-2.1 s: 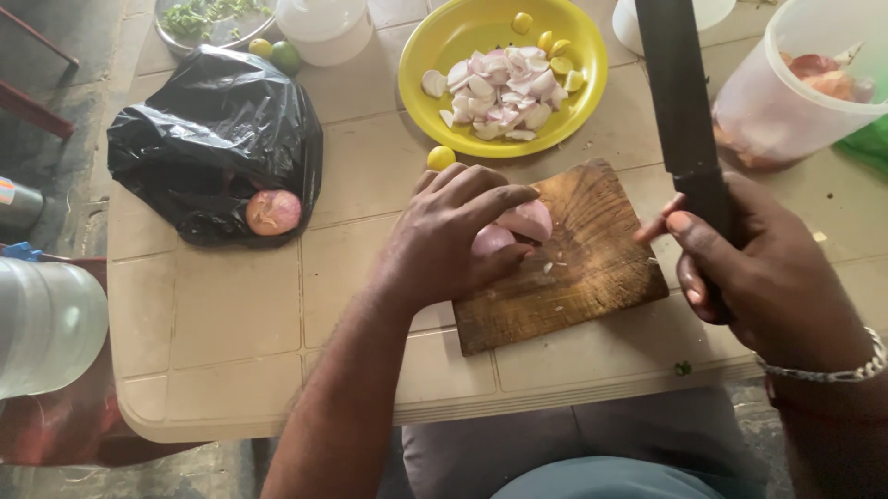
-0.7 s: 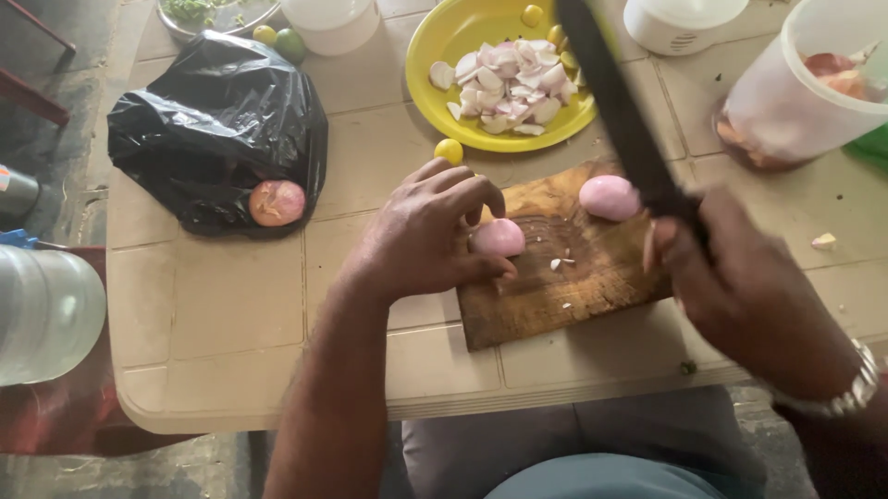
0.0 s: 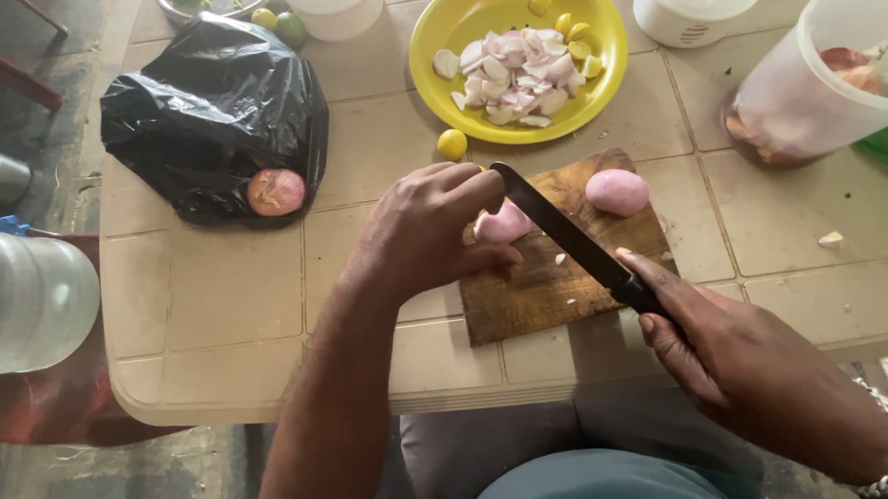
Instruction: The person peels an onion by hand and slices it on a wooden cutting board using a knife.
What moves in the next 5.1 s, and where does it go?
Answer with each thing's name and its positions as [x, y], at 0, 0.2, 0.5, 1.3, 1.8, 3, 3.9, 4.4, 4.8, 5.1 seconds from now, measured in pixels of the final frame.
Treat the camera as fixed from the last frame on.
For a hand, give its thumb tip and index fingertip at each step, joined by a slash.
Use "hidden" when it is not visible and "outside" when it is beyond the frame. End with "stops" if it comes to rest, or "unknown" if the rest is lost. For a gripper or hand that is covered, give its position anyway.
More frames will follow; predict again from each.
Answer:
black kitchen knife: [586, 252] [583, 250] [587, 245] [591, 260] [563, 248] [592, 266] [610, 291] [608, 262] [592, 267] [566, 255]
left hand: [517, 260]/[491, 203] [514, 254]/[507, 198] [511, 262]/[510, 199] [503, 249]/[492, 220] [503, 261]/[492, 226] [503, 261]/[471, 222] [504, 262]/[472, 223] [505, 260]/[477, 214] stops
right hand: [642, 325]/[629, 253] [636, 325]/[624, 246] [641, 321]/[634, 238] [645, 329]/[627, 246] [608, 310]/[596, 232] [653, 346]/[639, 257] [672, 363]/[654, 281] [671, 342]/[660, 256] [650, 345]/[637, 257] [611, 330]/[601, 245]

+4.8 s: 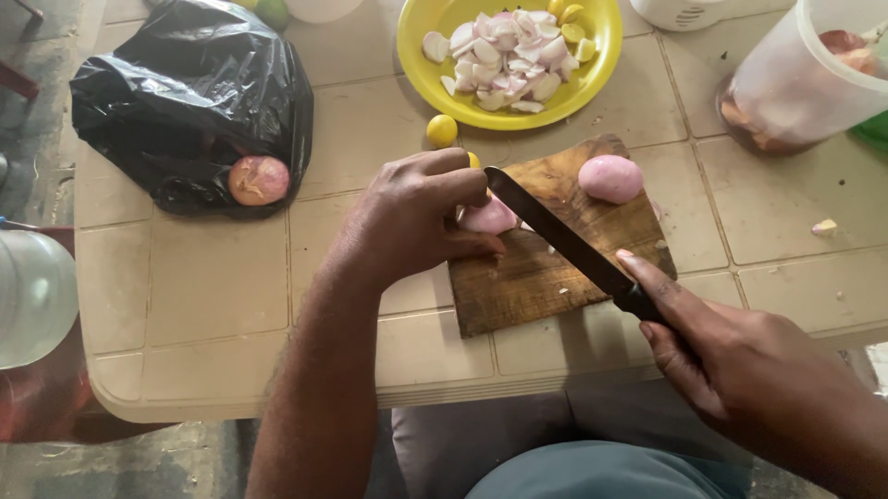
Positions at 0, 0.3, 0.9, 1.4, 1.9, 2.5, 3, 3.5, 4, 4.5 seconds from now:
black kitchen knife: [586, 258] [560, 246] [546, 239] [601, 279] [620, 272] [630, 296] [645, 339] [584, 256] [566, 252] [535, 238]
left hand: [496, 249]/[470, 201] [493, 251]/[467, 207] [492, 250]/[465, 203] [491, 246]/[460, 205] [494, 249]/[465, 199] [496, 255]/[486, 192] [496, 254]/[484, 195] [498, 248]/[466, 201] [496, 250]/[467, 203] [491, 250]/[474, 201]
right hand: [644, 336]/[631, 248] [605, 322]/[595, 235] [582, 302]/[572, 224] [666, 351]/[642, 265] [691, 348]/[669, 267] [717, 357]/[683, 320] [741, 392]/[694, 366] [643, 343]/[641, 260] [621, 339]/[613, 248] [579, 305]/[563, 223]

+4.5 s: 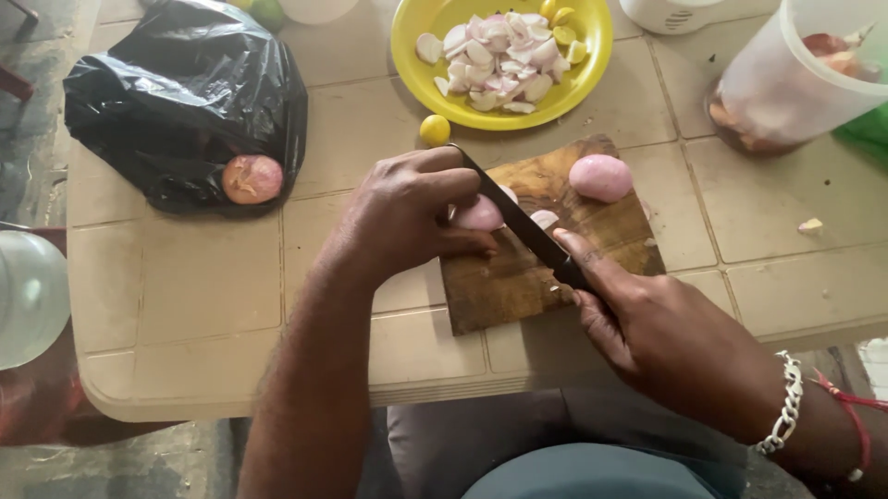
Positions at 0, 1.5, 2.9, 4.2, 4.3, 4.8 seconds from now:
black kitchen knife: [533, 237] [575, 265] [615, 277] [555, 268] [553, 267] [556, 276]
left hand: [490, 248]/[473, 198] [491, 251]/[468, 201] [494, 250]/[461, 202] [502, 254]/[471, 209] [499, 253]/[473, 207] [491, 252]/[456, 206]
right hand: [576, 304]/[561, 222] [626, 353]/[621, 267] [686, 366]/[671, 287] [603, 351]/[595, 266] [598, 350]/[593, 264] [608, 358]/[598, 273]

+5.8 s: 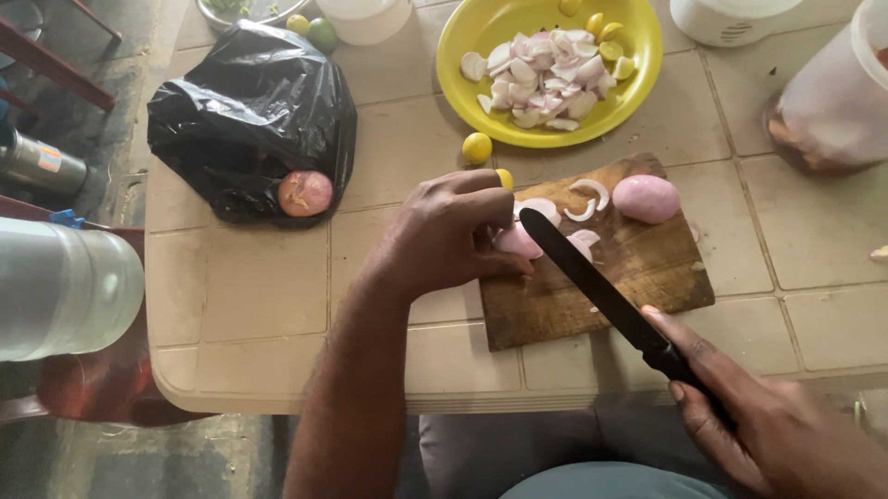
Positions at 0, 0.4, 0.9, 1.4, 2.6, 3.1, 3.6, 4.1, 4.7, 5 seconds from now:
black kitchen knife: [613, 306] [604, 304] [605, 300] [604, 296] [635, 318] [653, 306] [647, 308] [651, 302] [679, 308] [643, 302]
left hand: [529, 271]/[487, 229] [529, 271]/[486, 226] [527, 269]/[488, 226] [527, 269]/[485, 227] [527, 267]/[492, 225] [524, 210]/[499, 193] [499, 217]/[537, 198] [507, 229]/[556, 211] [535, 222]/[568, 196] [513, 267]/[509, 216]
right hand: [679, 402]/[669, 314] [665, 402]/[656, 317] [662, 400]/[657, 312] [662, 398]/[658, 309] [710, 411]/[685, 318] [725, 394]/[707, 321] [720, 395]/[697, 320] [716, 384]/[689, 318] [753, 393]/[727, 320] [711, 397]/[699, 318]

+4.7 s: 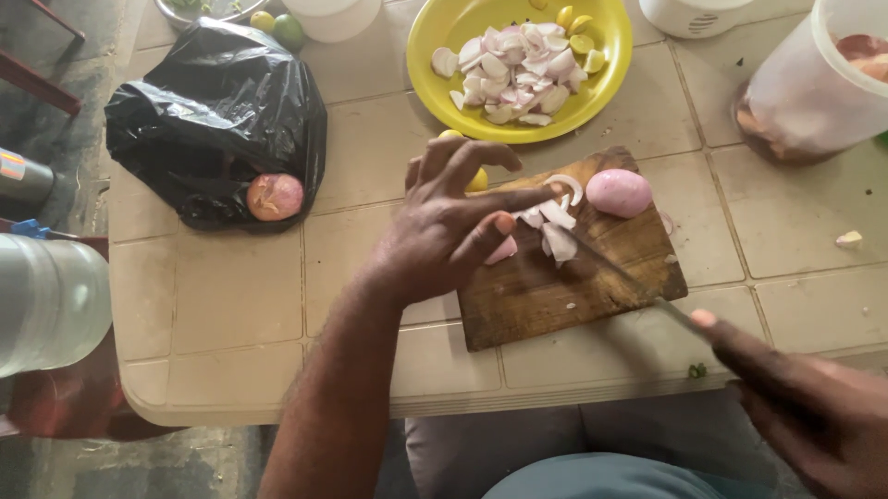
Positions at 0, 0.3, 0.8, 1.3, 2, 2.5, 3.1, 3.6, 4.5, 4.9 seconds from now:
black kitchen knife: [660, 304] [627, 297] [639, 277] [616, 286] [591, 290] [573, 277] [620, 313] [599, 289] [598, 302] [625, 295]
smaller peeled onion half: [501, 248] [488, 242] [482, 231] [480, 241] [479, 242] [483, 242] stops
left hand: [515, 223]/[547, 195] [494, 268]/[488, 217] [499, 258]/[477, 196] [482, 273]/[475, 211] [486, 258]/[464, 228] [486, 265]/[464, 232] [490, 266]/[466, 231] [487, 259]/[462, 223] [493, 261]/[472, 233] [491, 262]/[470, 233]
right hand: [734, 385]/[708, 315] [694, 390]/[681, 311] [696, 369]/[684, 294] [675, 377]/[660, 299] [655, 368]/[638, 291] [631, 348]/[615, 267] [693, 386]/[667, 309] [665, 371]/[655, 296] [664, 381]/[642, 302] [700, 374]/[678, 298]

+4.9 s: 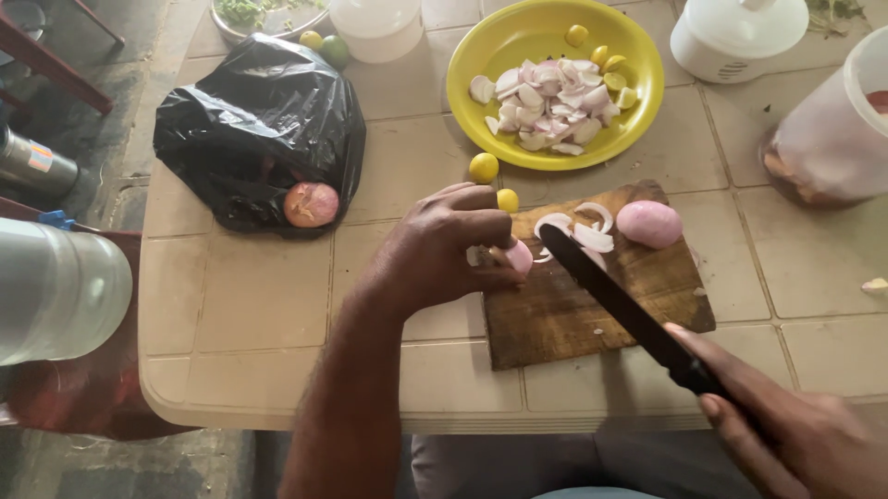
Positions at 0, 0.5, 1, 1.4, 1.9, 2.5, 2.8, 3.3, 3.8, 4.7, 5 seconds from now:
black kitchen knife: [638, 323] [599, 310] [579, 301] [650, 356] [612, 322] [604, 316] [605, 314] [573, 293] [643, 351] [672, 304] [665, 301]
left hand: [516, 279]/[498, 249] [513, 280]/[511, 245] [516, 279]/[501, 252] [517, 278]/[497, 242] [518, 265]/[496, 238] [515, 257]/[497, 242] [516, 260]/[494, 243] [513, 271]/[499, 252] [510, 278]/[495, 243] [536, 251]/[544, 230] [540, 247]/[541, 230]
right hand: [711, 407]/[691, 330] [659, 393]/[645, 315] [624, 373]/[614, 303] [724, 433]/[701, 362] [676, 405]/[660, 324] [665, 402]/[651, 323] [669, 401]/[655, 323] [619, 357]/[601, 290] [724, 416]/[690, 343] [728, 385]/[712, 320] [726, 383]/[709, 315]

